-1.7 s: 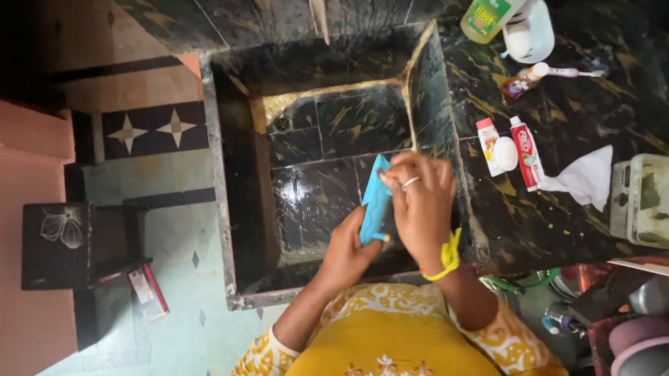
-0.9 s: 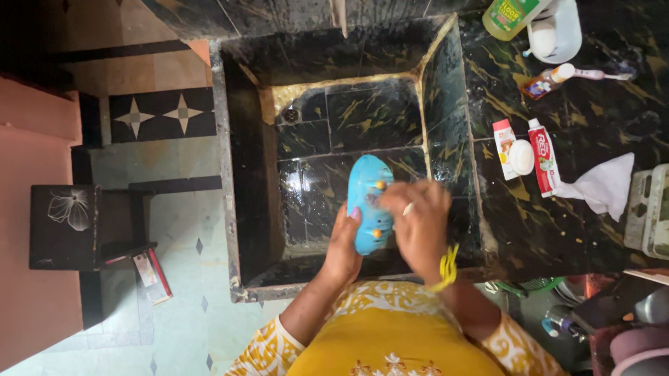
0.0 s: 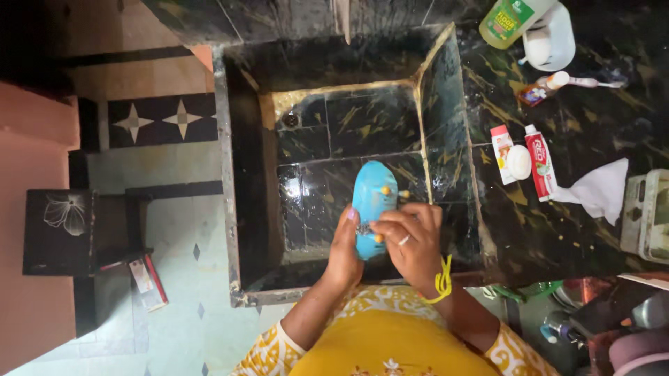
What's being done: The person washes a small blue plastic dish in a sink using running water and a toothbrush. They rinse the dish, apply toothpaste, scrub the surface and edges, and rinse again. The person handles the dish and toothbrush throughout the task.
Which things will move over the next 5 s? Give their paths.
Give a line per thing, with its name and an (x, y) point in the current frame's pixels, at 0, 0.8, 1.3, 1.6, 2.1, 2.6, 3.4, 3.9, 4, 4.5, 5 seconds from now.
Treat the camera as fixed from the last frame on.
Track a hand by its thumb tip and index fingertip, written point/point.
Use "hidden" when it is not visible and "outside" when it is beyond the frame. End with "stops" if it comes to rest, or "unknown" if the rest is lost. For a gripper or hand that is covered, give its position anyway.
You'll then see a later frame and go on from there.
blue plastic soap dish with orange feet: (374, 208) (382, 210) (381, 213) (386, 213) (377, 206) (376, 202) (370, 199) (374, 207) (355, 199) (360, 214) (349, 204)
steel wool scrubber: (367, 228) (391, 198) (389, 218) (389, 216) (382, 227) (398, 213) (396, 209) (379, 215) (394, 211) (389, 207) (382, 214)
left hand: (353, 206)/(370, 195) (362, 213)/(380, 200) (357, 214)/(376, 204) (365, 216)/(383, 205) (354, 206)/(373, 196) (346, 203)/(366, 191) (345, 203)/(364, 190) (341, 207)/(361, 194) (327, 202)/(349, 187) (360, 234)/(359, 193) (359, 227)/(348, 167)
right hand: (383, 216)/(372, 211) (394, 211)/(387, 201) (398, 219)/(379, 214) (401, 222)/(387, 220) (395, 220)/(395, 222) (404, 214)/(397, 211) (402, 216)/(393, 212) (396, 218)/(384, 217) (399, 215)/(394, 212) (390, 209)/(386, 203) (391, 220)/(380, 209)

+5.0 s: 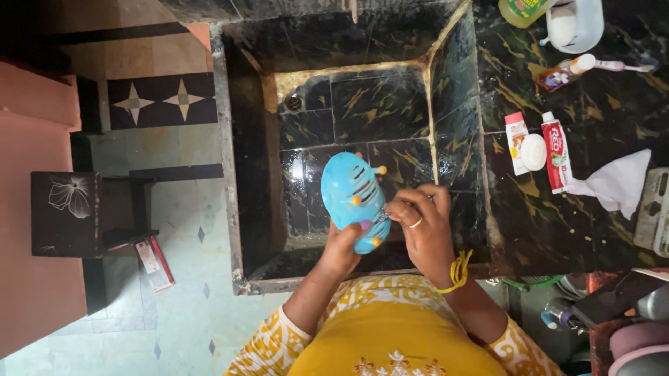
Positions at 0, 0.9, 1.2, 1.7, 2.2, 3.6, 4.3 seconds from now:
steel wool scrubber: (389, 212) (390, 216) (387, 218) (390, 198) (416, 223) (397, 215) (409, 216)
left hand: (366, 226)/(355, 163) (355, 213)/(354, 174) (357, 215)/(356, 181) (358, 216)/(360, 179) (357, 209)/(362, 172) (329, 200)/(348, 160) (334, 202)/(345, 162)
right hand: (397, 218)/(387, 208) (392, 216)/(384, 210) (387, 220)/(386, 212) (401, 212)/(391, 200) (393, 228)/(389, 224) (404, 221)/(401, 214) (415, 220)/(410, 213)

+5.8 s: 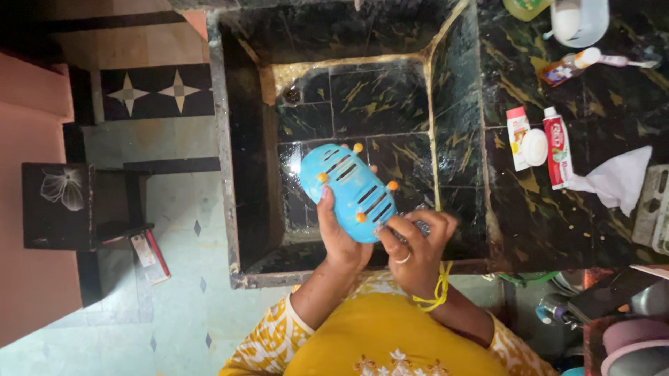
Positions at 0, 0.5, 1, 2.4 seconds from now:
blue plastic soap dish with orange feet: (348, 192) (345, 188) (338, 178) (352, 186)
left hand: (324, 187)/(342, 151) (317, 202)/(345, 164) (319, 204)/(350, 179) (306, 184)/(347, 147)
right hand: (392, 229)/(381, 227) (379, 245)/(380, 239) (375, 245)/(376, 239) (408, 232)/(417, 230)

